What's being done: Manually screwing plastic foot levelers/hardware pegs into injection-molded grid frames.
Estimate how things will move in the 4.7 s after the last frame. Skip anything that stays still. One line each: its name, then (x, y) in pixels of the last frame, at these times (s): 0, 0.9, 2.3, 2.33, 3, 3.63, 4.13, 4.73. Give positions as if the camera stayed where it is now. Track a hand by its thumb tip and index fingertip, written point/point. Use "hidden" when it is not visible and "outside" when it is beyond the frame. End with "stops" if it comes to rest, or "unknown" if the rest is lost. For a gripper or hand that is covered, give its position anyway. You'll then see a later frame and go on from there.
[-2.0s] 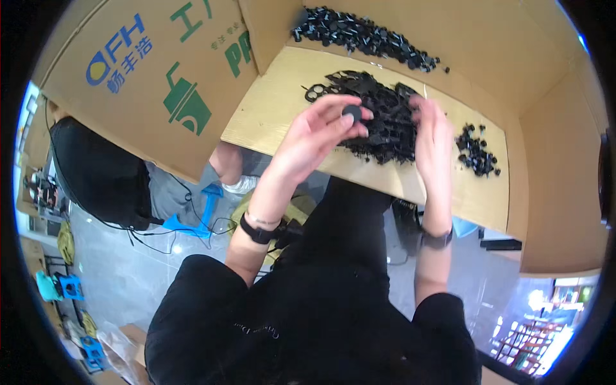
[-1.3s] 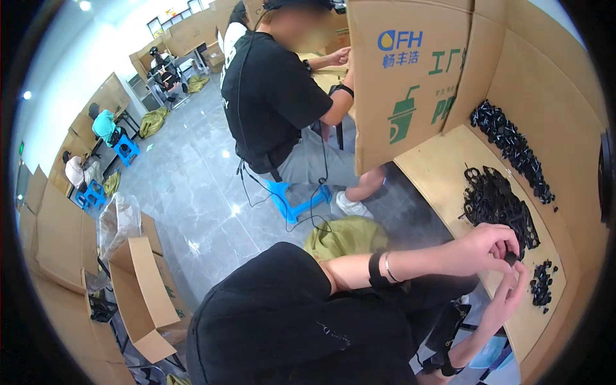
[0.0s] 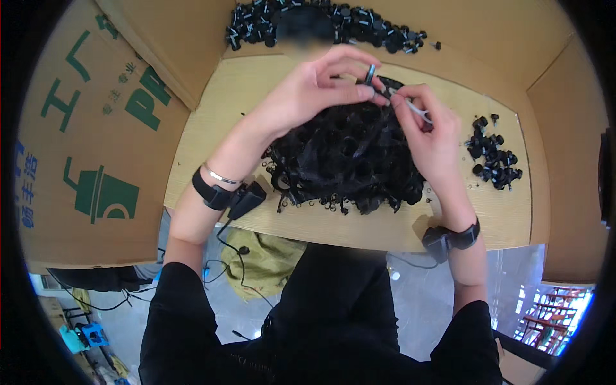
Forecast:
black foot leveler with threaded metal stud: (369, 83) (379, 125) (508, 1) (528, 9) (568, 78) (552, 109) (547, 107) outside
small white plastic pick tool: (415, 109) (426, 138) hidden hidden (559, 146) (566, 153) (578, 150) hidden
left hand: (366, 93)/(380, 65) (370, 145)/(390, 102) unknown
right hand: (398, 103)/(402, 102) (404, 125)/(407, 120) unknown

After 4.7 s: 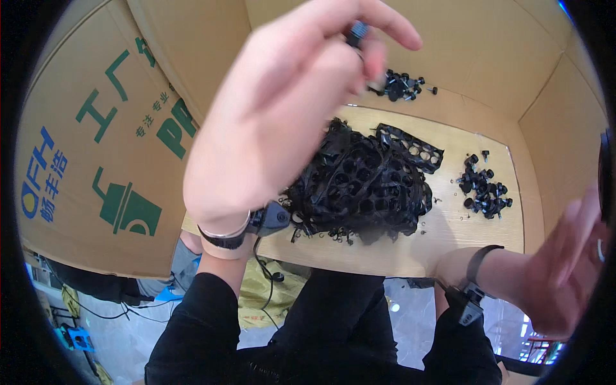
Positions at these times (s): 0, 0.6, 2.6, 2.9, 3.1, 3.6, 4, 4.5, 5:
black foot leveler with threaded metal stud: (355, 38) hidden hidden hidden hidden hidden (386, 67) (454, 142) (460, 118)
small white plastic pick tool: hidden hidden hidden hidden (578, 260) hidden (454, 103) (529, 161) (534, 164)
left hand: (394, 54)/(391, 19) (148, 137)/(122, 82) unknown
right hand: (554, 139)/(521, 139) (515, 139)/(484, 138) unknown

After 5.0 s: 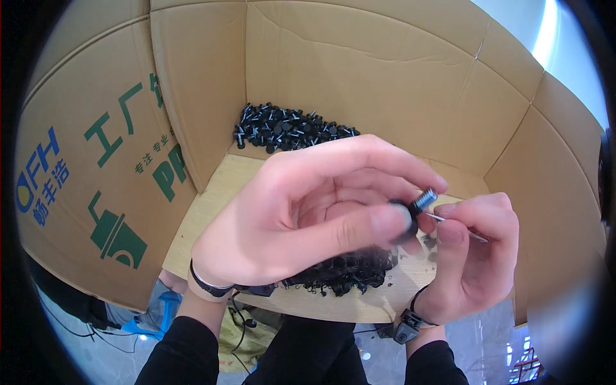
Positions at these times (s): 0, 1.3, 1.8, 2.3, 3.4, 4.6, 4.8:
black foot leveler with threaded metal stud: (411, 213) (417, 222) (416, 224) (408, 212) hidden (245, 98) (252, 95)
small white plastic pick tool: (466, 231) (468, 234) (468, 235) (463, 234) (499, 194) (367, 187) (411, 162)
left hand: (420, 227)/(420, 183) (410, 228)/(420, 173) (407, 236)/(422, 182) (390, 248)/(412, 169) (387, 201)/(417, 177) (254, 115)/(240, 47) (254, 110)/(243, 53)
right hand: (422, 214)/(447, 210) (449, 216)/(452, 212) (437, 223)/(446, 215) (420, 202)/(441, 198) (427, 181)/(470, 208) (323, 144)/(355, 197) (320, 133)/(370, 193)

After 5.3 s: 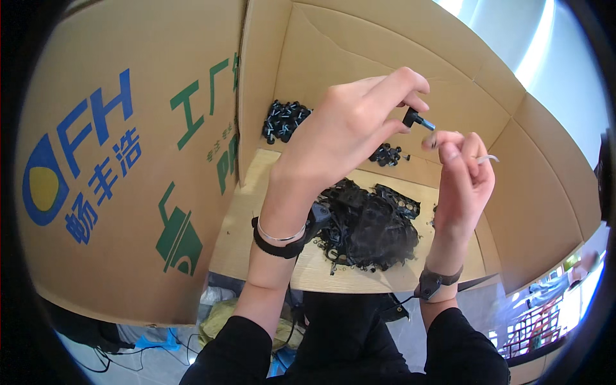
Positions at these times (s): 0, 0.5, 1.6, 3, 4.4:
black foot leveler with threaded metal stud: (415, 118) (419, 124) (419, 142) (444, 184) (453, 180)
small white plastic pick tool: (484, 159) (476, 172) (515, 215) (475, 205) (482, 203)
left hand: (405, 124)/(419, 88) (408, 129)/(423, 97) (410, 146)/(422, 132) (436, 185)/(450, 150) (441, 183)/(461, 155)
right hand: (440, 147)/(460, 172) (441, 152)/(458, 177) (498, 179)/(508, 212) (442, 192)/(464, 205) (452, 191)/(471, 209)

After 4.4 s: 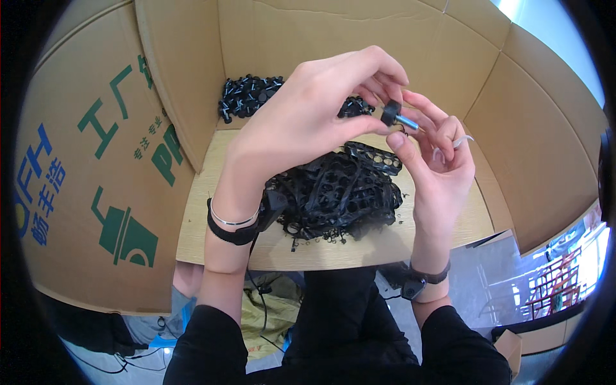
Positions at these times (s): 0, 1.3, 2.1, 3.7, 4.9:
black foot leveler with threaded metal stud: (396, 116) (383, 131) (400, 130) (344, 123) hidden
small white plastic pick tool: (453, 144) (474, 157) (459, 141) (396, 151) (417, 131)
left hand: (381, 123)/(398, 76) (377, 118)/(400, 108) (403, 142)/(409, 120) (340, 129)/(347, 104) (279, 96)/(286, 92)
right hand: (400, 132)/(437, 155) (430, 127)/(450, 164) (414, 131)/(445, 158) (372, 149)/(386, 166) (411, 143)/(420, 135)

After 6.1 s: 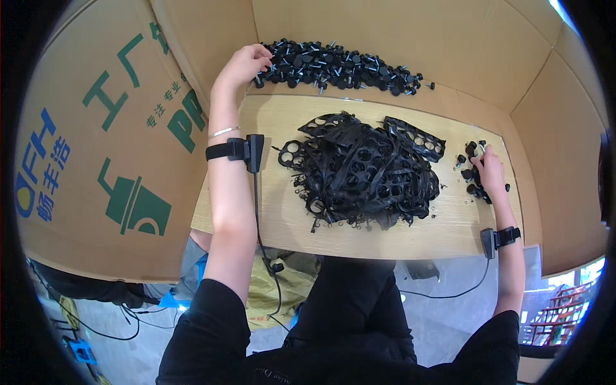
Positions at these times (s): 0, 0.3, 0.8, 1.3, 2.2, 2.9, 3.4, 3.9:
small white plastic pick tool: (482, 149) (486, 154) (486, 154) (499, 98) hidden (490, 31) (519, 47) (568, 81)
black foot leveler with threaded metal stud: hidden hidden (483, 161) (470, 106) (471, 76) (441, 42) (441, 28) outside
left hand: (271, 56)/(274, 55) (295, 62)/(295, 62) (293, 103)/(289, 75) (369, 60)/(375, 34) (465, 49)/(470, 72) (424, 53)/(449, 20) (438, 50)/(440, 18) (383, 19)/outside
right hand: (476, 162)/(487, 158) (478, 167)/(487, 158) (478, 163)/(490, 160) (477, 105)/(476, 105) (461, 177)/(472, 176) (455, 23)/(488, 61) (458, 41)/(508, 63) (514, 39)/(541, 76)

